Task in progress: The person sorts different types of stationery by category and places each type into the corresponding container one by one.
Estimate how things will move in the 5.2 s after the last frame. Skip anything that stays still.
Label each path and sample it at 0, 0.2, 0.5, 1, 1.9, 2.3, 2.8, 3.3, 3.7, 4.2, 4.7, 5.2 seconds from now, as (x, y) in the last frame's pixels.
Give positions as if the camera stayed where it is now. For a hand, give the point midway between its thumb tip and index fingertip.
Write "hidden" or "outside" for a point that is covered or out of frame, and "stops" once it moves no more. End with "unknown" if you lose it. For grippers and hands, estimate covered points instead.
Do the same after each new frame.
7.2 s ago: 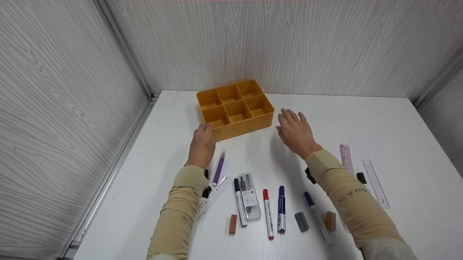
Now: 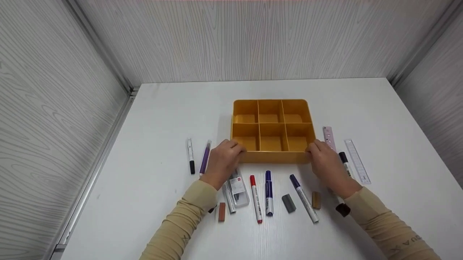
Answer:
right hand: (305, 149) (306, 150) (308, 152) (311, 153) (311, 154) (319, 153) (348, 152) (363, 165) (359, 170) (363, 171) (366, 173) (367, 169)

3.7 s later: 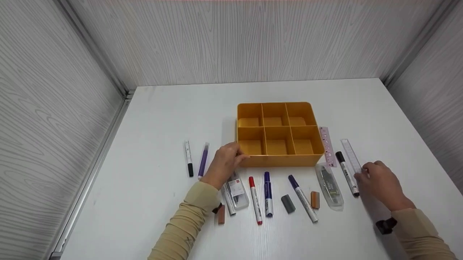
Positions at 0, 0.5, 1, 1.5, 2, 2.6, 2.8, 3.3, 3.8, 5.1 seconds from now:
clear plastic ruler: (353, 160) (355, 159) (354, 159) (355, 155) (352, 146) (337, 140) (330, 140) (314, 147) (309, 150) (299, 145)
right hand: (356, 169) (360, 170) (362, 172) (364, 168) (361, 159) (348, 152) (343, 152) (326, 155) (314, 155) (292, 155)

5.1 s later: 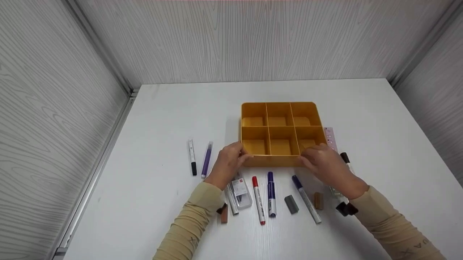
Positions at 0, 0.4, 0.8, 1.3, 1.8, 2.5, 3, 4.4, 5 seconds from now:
white marker with black cap: (349, 167) (349, 167) (349, 167) (349, 167) (354, 173) (354, 171) (354, 167) (341, 150) (321, 146)
right hand: (296, 155) (299, 152) (327, 144) (345, 160) (349, 171) (351, 173) (353, 169) (349, 154) (337, 149)

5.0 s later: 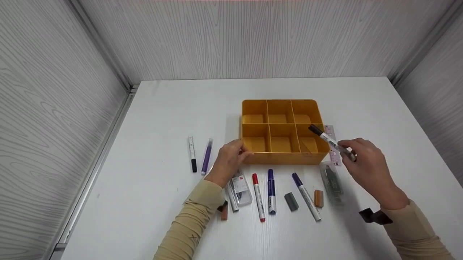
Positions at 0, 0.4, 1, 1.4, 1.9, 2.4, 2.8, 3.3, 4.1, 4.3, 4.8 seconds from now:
white marker with black cap: (332, 142) (321, 142) (302, 144) (292, 146) (282, 149) (276, 150) (274, 149) stops
right hand: (338, 147) (327, 145) (307, 146) (295, 148) (280, 149) (269, 151) (267, 148) (268, 149) (273, 146) (282, 141) (319, 127)

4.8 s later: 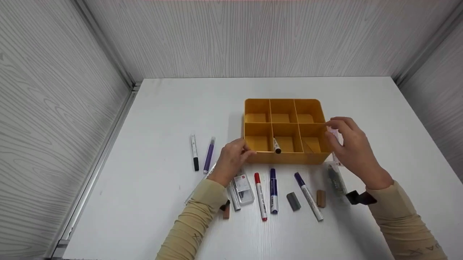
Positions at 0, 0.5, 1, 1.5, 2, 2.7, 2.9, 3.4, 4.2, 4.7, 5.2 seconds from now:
pink patterned ruler: (334, 143) (334, 143) (334, 143) (338, 143) (339, 145) (339, 143) (341, 142) (349, 137) (348, 129) (340, 134) (335, 142)
right hand: (323, 127) (349, 133) (346, 143) (334, 150) (336, 152) (339, 154) (342, 154) (353, 149) (354, 140) (347, 143) (342, 147)

